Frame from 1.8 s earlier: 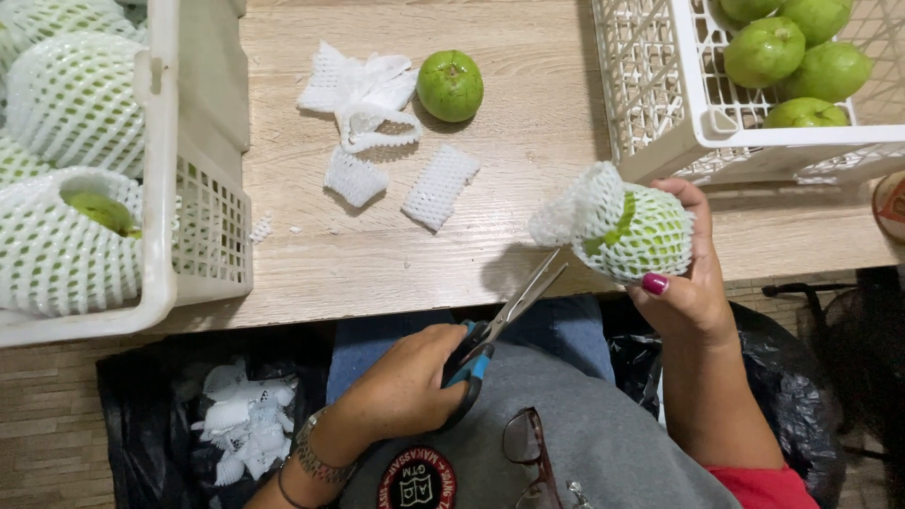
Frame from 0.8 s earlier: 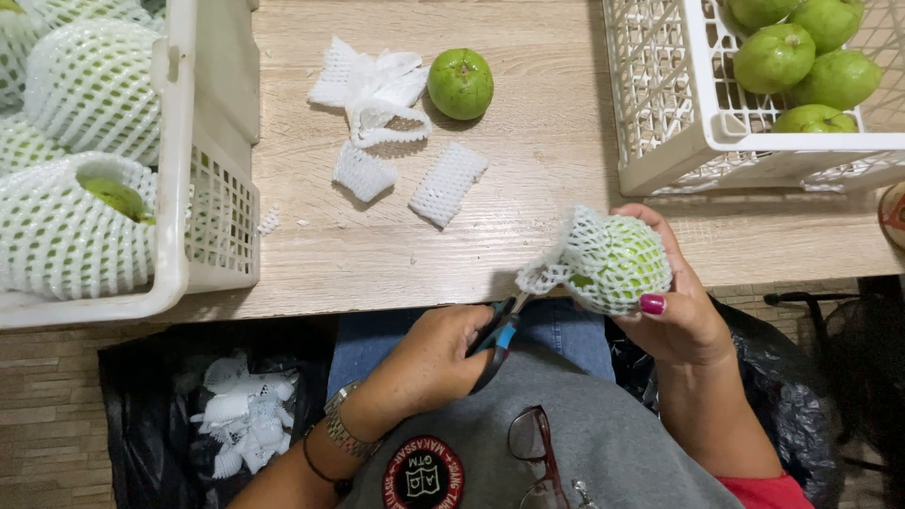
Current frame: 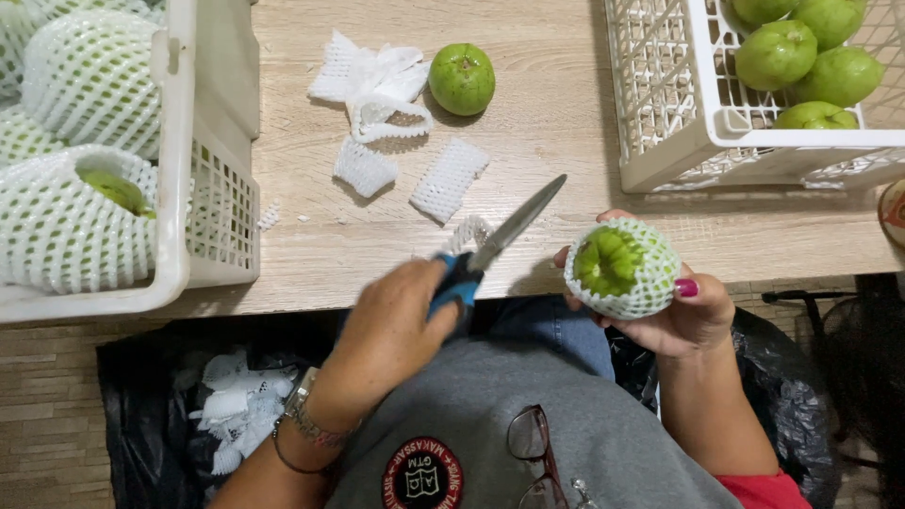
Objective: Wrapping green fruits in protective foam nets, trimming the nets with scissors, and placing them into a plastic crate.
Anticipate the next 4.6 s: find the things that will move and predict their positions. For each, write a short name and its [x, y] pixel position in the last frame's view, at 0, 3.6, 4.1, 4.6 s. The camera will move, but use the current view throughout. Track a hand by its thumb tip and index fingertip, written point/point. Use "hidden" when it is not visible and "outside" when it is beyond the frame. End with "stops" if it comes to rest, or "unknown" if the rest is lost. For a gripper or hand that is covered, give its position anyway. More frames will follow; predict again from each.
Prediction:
right hand: [677, 292]/[608, 221] [688, 481]/[685, 486] [646, 447]/[654, 445] [749, 435]/[746, 418]

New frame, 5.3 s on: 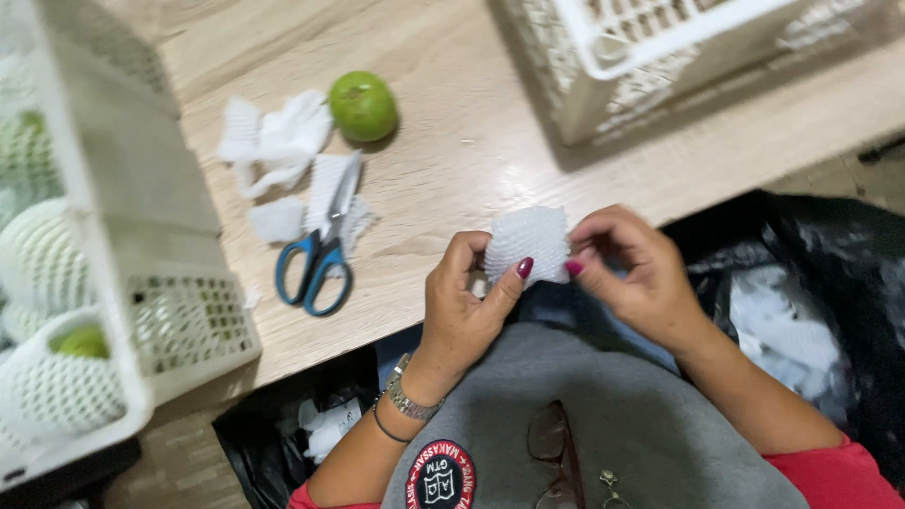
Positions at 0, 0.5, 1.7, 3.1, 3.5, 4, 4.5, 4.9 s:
white foam net sleeve: [529, 245] [452, 242] [452, 276] [477, 270] [459, 273] [471, 264] [478, 259] [489, 258]
left hand: [525, 266]/[500, 252] [428, 277]/[417, 267] [442, 298]/[453, 268] [449, 331]/[442, 296] [436, 301]/[428, 280] [428, 311]/[437, 286] [458, 323]/[450, 300] [424, 340]/[431, 326]
right hand: [571, 263]/[576, 231] [473, 248]/[482, 233] [477, 274]/[458, 258] [509, 250]/[490, 230] [498, 311]/[475, 261] [524, 258]/[502, 240] [522, 255]/[505, 222] [536, 237]/[515, 218]

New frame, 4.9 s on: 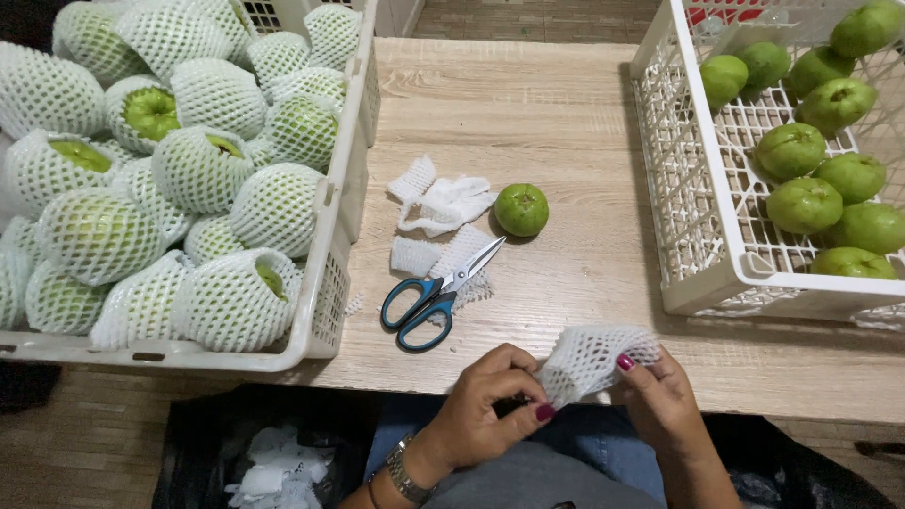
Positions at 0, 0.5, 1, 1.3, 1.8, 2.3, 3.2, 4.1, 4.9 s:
blue-handled scissors: [441, 291] [441, 291] [441, 291] [441, 291] [441, 291] [441, 291] [448, 279] [443, 282] [522, 373]
round green fruit: [520, 209] [520, 209] [520, 209] [527, 199] [533, 201] [532, 200] [620, 242] [621, 253] [650, 269]
white foam net sleeve: [595, 362] [596, 350] [540, 204] [528, 191] [533, 186] [531, 187] [603, 234] [606, 247] [639, 261]
left hand: [542, 401]/[542, 394] [540, 292]/[544, 289] [507, 184]/[507, 188] [490, 179]/[488, 186] [529, 220]/[516, 168] [529, 229]/[516, 173] [459, 338]/[450, 298] [416, 319]/[408, 287] [516, 428]/[507, 369]
right hand: [625, 364]/[610, 341] [593, 311]/[567, 294] [559, 192]/[552, 182] [553, 186]/[553, 176] [553, 223]/[548, 171] [533, 230]/[551, 176] [617, 256]/[634, 205] [604, 277]/[634, 223] [654, 300]/[641, 241]

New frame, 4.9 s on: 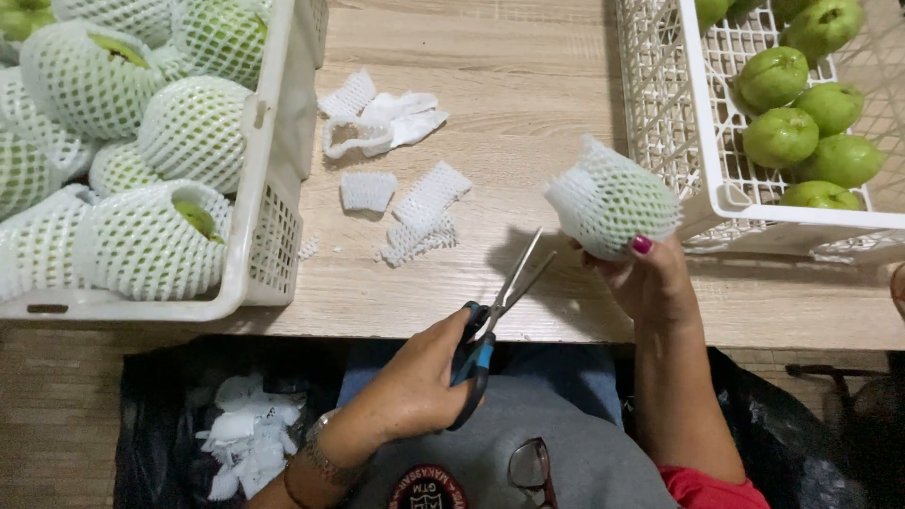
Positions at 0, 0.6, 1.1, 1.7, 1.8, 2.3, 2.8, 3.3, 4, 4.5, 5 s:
blue-handled scissors: [488, 322] [506, 324] [502, 342] [501, 329] [500, 326] [498, 348] [505, 343] [502, 348] [502, 342] [500, 359] [501, 355]
round green fruit: [628, 209] [618, 248] [625, 235] [586, 260] [585, 257] [583, 272] [577, 281] [580, 280] [586, 276] [592, 271] [585, 289]
white foam net sleeve: [614, 202] [606, 242] [614, 229] [573, 257] [571, 255] [568, 267] [565, 276] [566, 276] [572, 273] [581, 269] [577, 285]
left hand: [482, 377]/[473, 318] [496, 373]/[491, 354] [487, 393]/[486, 377] [495, 380]/[500, 371] [496, 385]/[506, 365] [489, 408]/[498, 376] [498, 412]/[510, 385] [497, 413]/[511, 381] [497, 410]/[506, 394] [498, 411]/[508, 394] [490, 417]/[512, 391]
right hand: [628, 243]/[617, 180] [593, 295]/[635, 202] [605, 283]/[646, 192] [562, 295]/[596, 240] [561, 292]/[595, 241] [568, 297]/[576, 294] [564, 298]/[558, 322] [564, 301]/[562, 324] [574, 289]/[560, 325] [580, 280]/[576, 308] [574, 306]/[573, 333]

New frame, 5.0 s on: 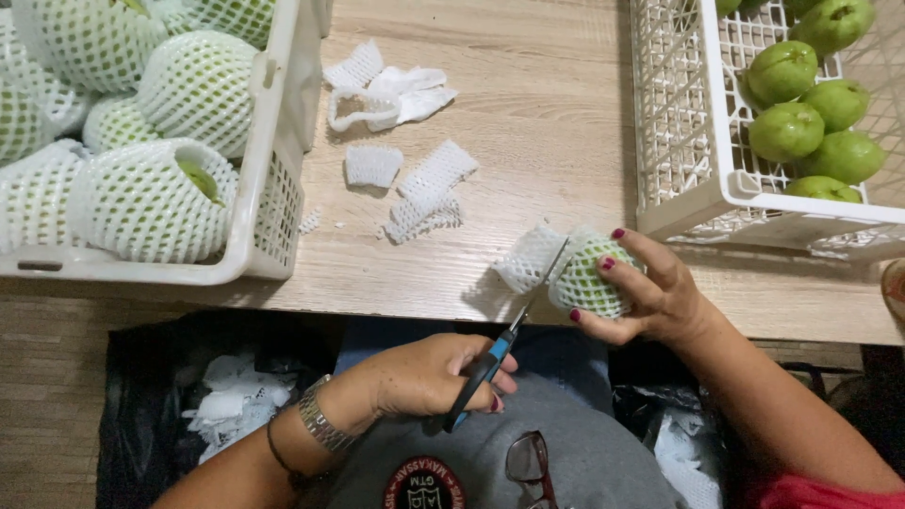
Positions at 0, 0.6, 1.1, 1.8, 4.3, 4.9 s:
blue-handled scissors: [508, 336] [501, 338] [532, 334] [548, 327] [422, 239] [485, 233]
round green fruit: [593, 274] [625, 258] [646, 264] [656, 269] hidden hidden
white foam net sleeve: [584, 270] [615, 255] [639, 264] [649, 269] hidden hidden
left hand: [493, 398]/[514, 374] [495, 398]/[500, 384] [521, 388]/[519, 371] [548, 378]/[550, 363] [228, 47]/outside [473, 273]/[472, 225]
right hand: [579, 292]/[580, 317] [594, 290]/[621, 287] [605, 307]/[672, 240] [613, 311]/[694, 251] [618, 287]/[638, 256] [515, 270]/[516, 250]

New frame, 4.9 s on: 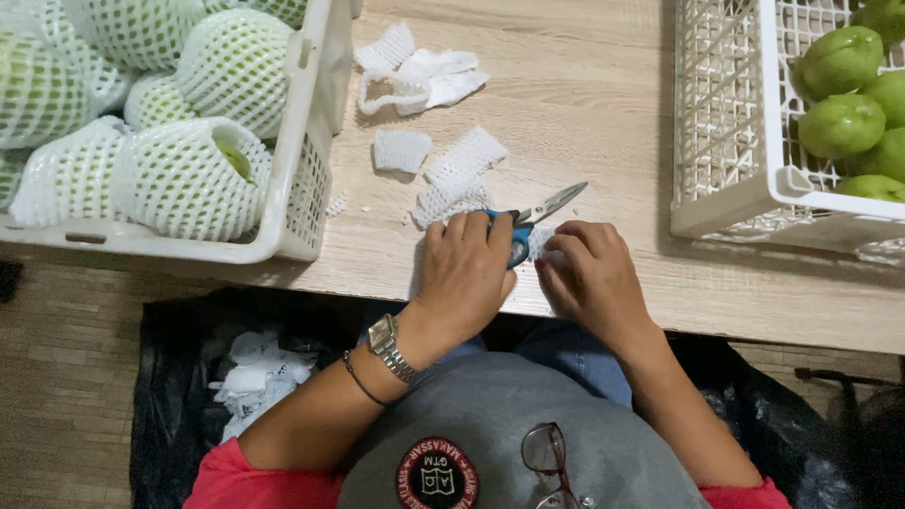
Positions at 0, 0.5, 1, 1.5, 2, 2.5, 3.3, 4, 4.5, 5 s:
blue-handled scissors: [518, 226] [373, 276] [315, 332] [341, 303] [370, 192] [383, 222] [383, 222] [383, 222] [383, 222] hidden
bunch of white foam net scraps: [427, 120] [427, 120] [439, 137] [429, 181] [510, 155] [545, 241] [217, 422] [243, 434] hidden hidden
left hand: [502, 266]/[504, 217] [357, 343]/[362, 282] [299, 393]/[309, 338] [322, 364]/[327, 313] [383, 247]/[361, 194] [385, 347]/[428, 259] [182, 435]/[226, 407] [405, 385]/[408, 363] [486, 363]/[471, 357] [488, 333]/[482, 323]
right hand: [544, 265]/[547, 244] [451, 260]/[444, 165] [398, 125]/[383, 84] [413, 245]/[389, 181] [496, 141]/[510, 143] [548, 222]/[572, 224] [226, 449]/[176, 432] [499, 367]/[484, 359] [665, 438]/[663, 424] outside

